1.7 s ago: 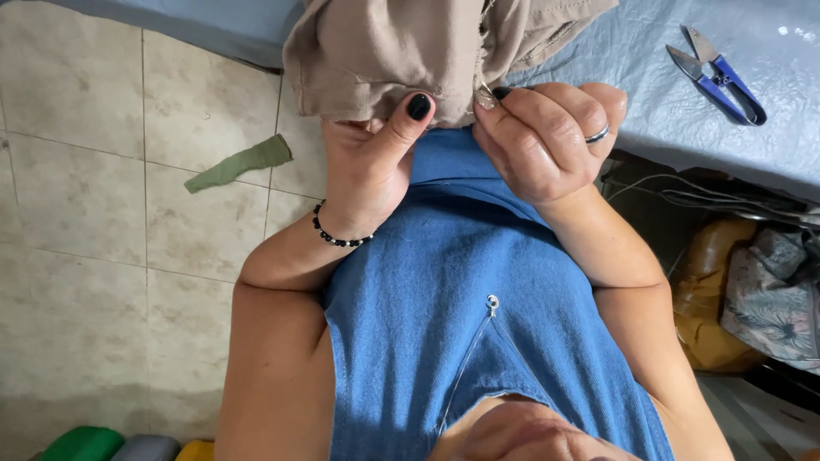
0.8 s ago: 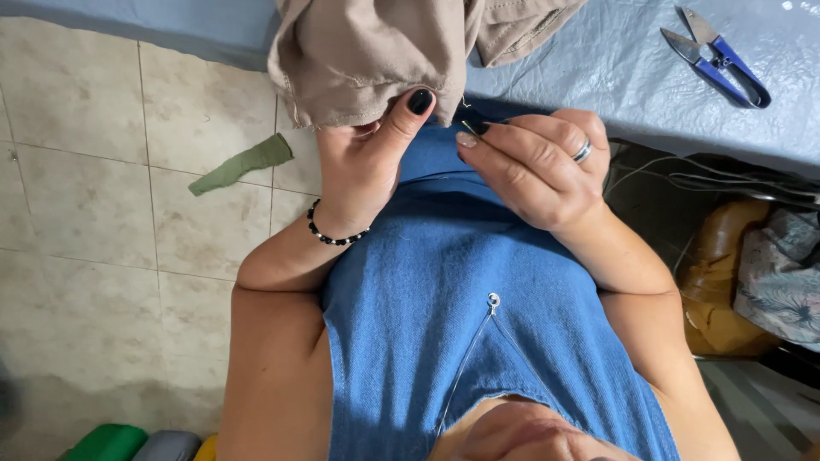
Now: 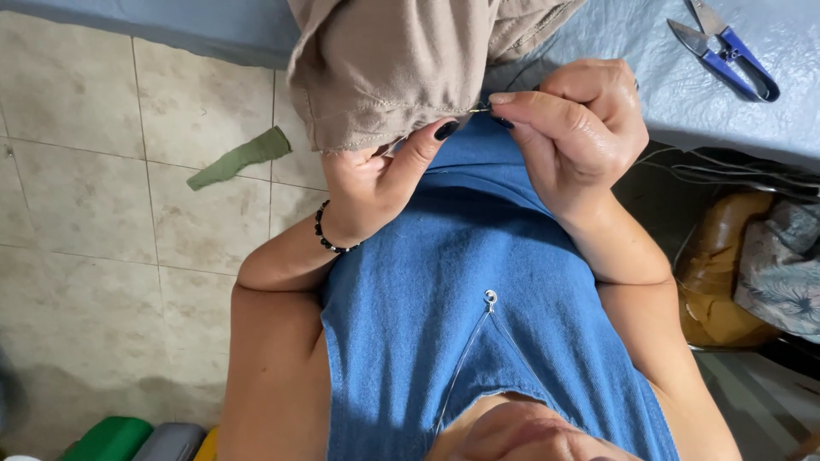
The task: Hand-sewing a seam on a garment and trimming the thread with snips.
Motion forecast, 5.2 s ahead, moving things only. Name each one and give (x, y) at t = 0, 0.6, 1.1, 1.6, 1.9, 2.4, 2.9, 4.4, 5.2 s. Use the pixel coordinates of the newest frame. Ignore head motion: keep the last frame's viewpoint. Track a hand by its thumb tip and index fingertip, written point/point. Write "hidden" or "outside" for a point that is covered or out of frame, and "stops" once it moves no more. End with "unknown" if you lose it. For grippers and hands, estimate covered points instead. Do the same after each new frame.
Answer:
sewing needle with thread: (479, 110) (477, 109) (476, 103) (472, 111) (478, 105) (506, 91) (501, 76) (485, 109) (486, 110)
left hand: (440, 130)/(428, 98) (441, 127)/(428, 113) (441, 129)/(425, 128) (443, 127)/(433, 121) (442, 131)/(430, 131) (448, 131)/(424, 137) (447, 130)/(429, 122) (447, 135)/(432, 140) (449, 135)/(438, 128)
right hand: (508, 102)/(499, 99) (505, 102)/(496, 100) (510, 103)/(500, 98) (505, 107)/(490, 105) (510, 101)/(499, 100) (528, 117)/(520, 112) (490, 129)/(485, 106) (504, 116)/(500, 110) (505, 117)/(501, 108)

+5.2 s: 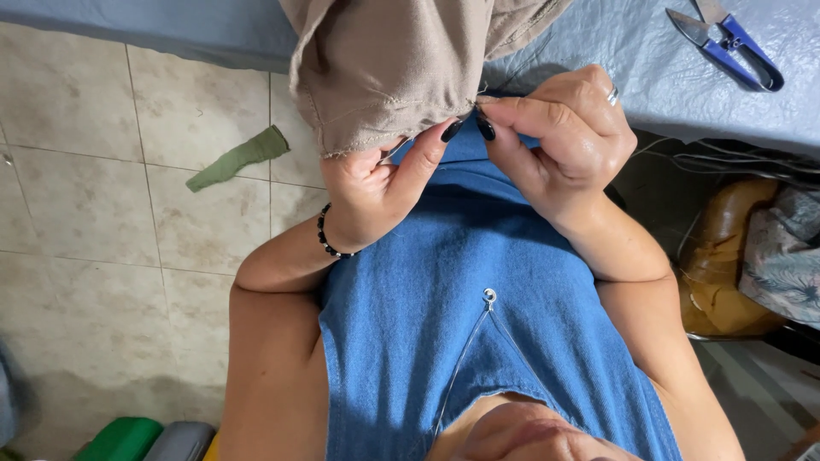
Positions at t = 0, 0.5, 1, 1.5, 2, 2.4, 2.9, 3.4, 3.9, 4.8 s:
left hand: (440, 132)/(429, 124) (441, 132)/(417, 141) (442, 130)/(429, 124) (442, 132)/(428, 125) (445, 130)/(429, 122) (447, 129)/(428, 130) (445, 130)/(433, 119) (444, 130)/(431, 122) (445, 131)/(426, 130) (455, 128)/(428, 115)
right hand: (496, 113)/(492, 103) (495, 114)/(490, 112) (496, 109)/(496, 104) (499, 112)/(495, 119) (491, 110)/(490, 116) (493, 112)/(492, 118) (489, 107)/(491, 117) (488, 110)/(490, 117) (510, 100)/(513, 106) (497, 113)/(491, 122)

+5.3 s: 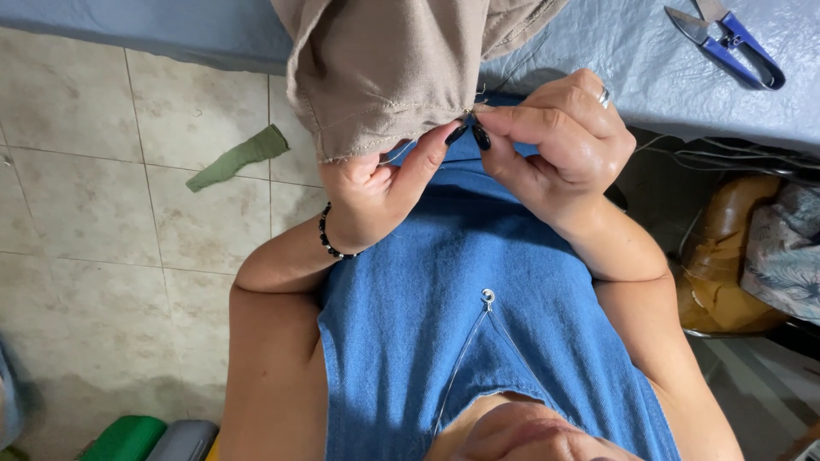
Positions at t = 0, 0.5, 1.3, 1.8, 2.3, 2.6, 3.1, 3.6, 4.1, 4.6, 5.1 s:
beige garment: (393, 69) (393, 70) (391, 63) (386, 65) (369, 59) (398, 66) (389, 50) (392, 54) stops
blue thread snips: (726, 42) (726, 42) (726, 42) (726, 42) (738, 55) (734, 41) (530, 114) (502, 102) (504, 100) (505, 101) (535, 104)
sewing needle with thread: (470, 111) (470, 115) (498, 51) (570, 62) (765, 18) outside stops
left hand: (451, 127)/(427, 116) (448, 129)/(425, 112) (440, 128)/(437, 118) (427, 123)/(415, 83) (426, 104)/(418, 90) (448, 104)/(444, 81) (441, 87)/(446, 72) (447, 104)/(455, 88) (448, 109)/(453, 97) stops
right hand: (491, 115)/(486, 116) (493, 110)/(488, 121) (467, 96)/(466, 85) (565, 109)/(542, 79) (727, 79)/(771, 45) (779, 57)/(766, 41) (526, 129)/(542, 126) (506, 121)/(520, 129) (509, 118)/(522, 123) (510, 118)/(521, 126) (540, 124)/(542, 137)

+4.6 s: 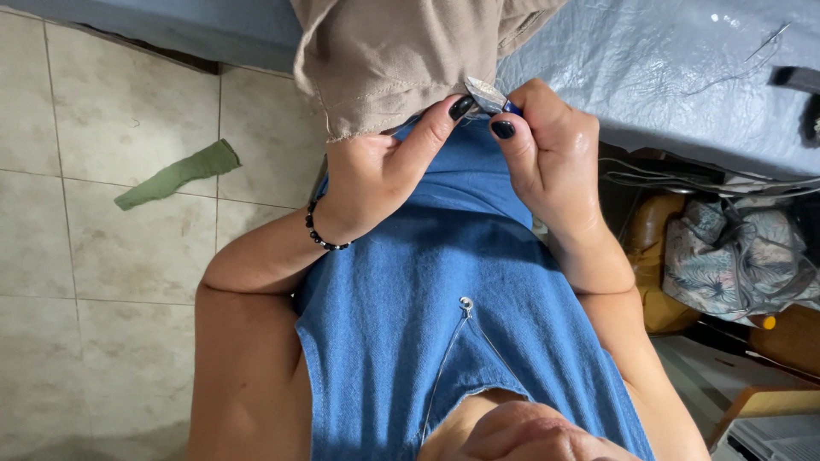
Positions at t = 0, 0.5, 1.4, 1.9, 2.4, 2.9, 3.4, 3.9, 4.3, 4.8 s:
beige garment: (404, 56) (400, 57) (402, 63) (387, 55) (401, 43) (434, 26) (435, 19) (440, 21) stops
blue thread snips: (500, 102) (529, 105) (551, 124) (612, 142) (545, 134) (479, 112) (465, 101) stops
left hand: (455, 105)/(454, 99) (455, 105)/(451, 99) (452, 112)/(450, 93) (407, 134)/(403, 130) (446, 84)/(449, 77) (394, 64)/(416, 60) (402, 57)/(422, 59) (397, 56)/(415, 57) (398, 58)/(417, 59) (396, 67)/(417, 68)
right hand: (507, 117)/(508, 130) (536, 121)/(528, 139) (526, 95)/(515, 96) (602, 157)/(591, 122) (520, 144)/(554, 108) (448, 115)/(480, 83) (417, 88)/(450, 64) (418, 93)/(449, 69) (418, 94)/(448, 64) (417, 98)/(448, 78)

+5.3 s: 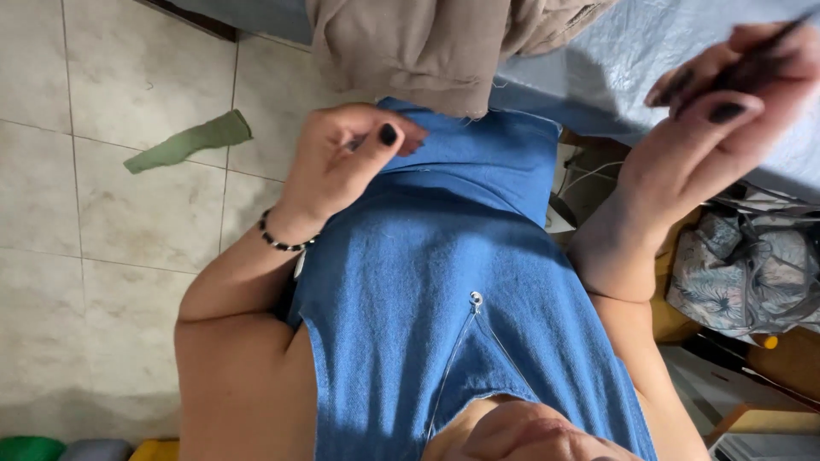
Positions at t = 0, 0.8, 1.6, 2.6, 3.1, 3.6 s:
beige garment: (429, 49) outside outside outside outside outside
blue thread snips: (750, 67) (772, 60) stops
left hand: (399, 129)/(424, 140) (428, 77)/(419, 51) (439, 87)/(429, 76) unknown
right hand: (750, 101)/(755, 43) (465, 106)/(496, 42) (444, 98)/(486, 24) outside outside outside

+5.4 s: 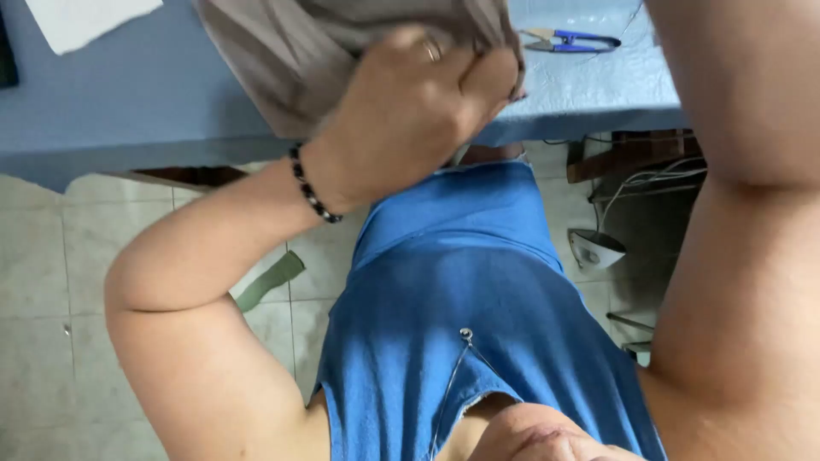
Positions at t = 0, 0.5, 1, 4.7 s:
beige garment: (327, 49) (384, 59) (390, 56) (366, 9)

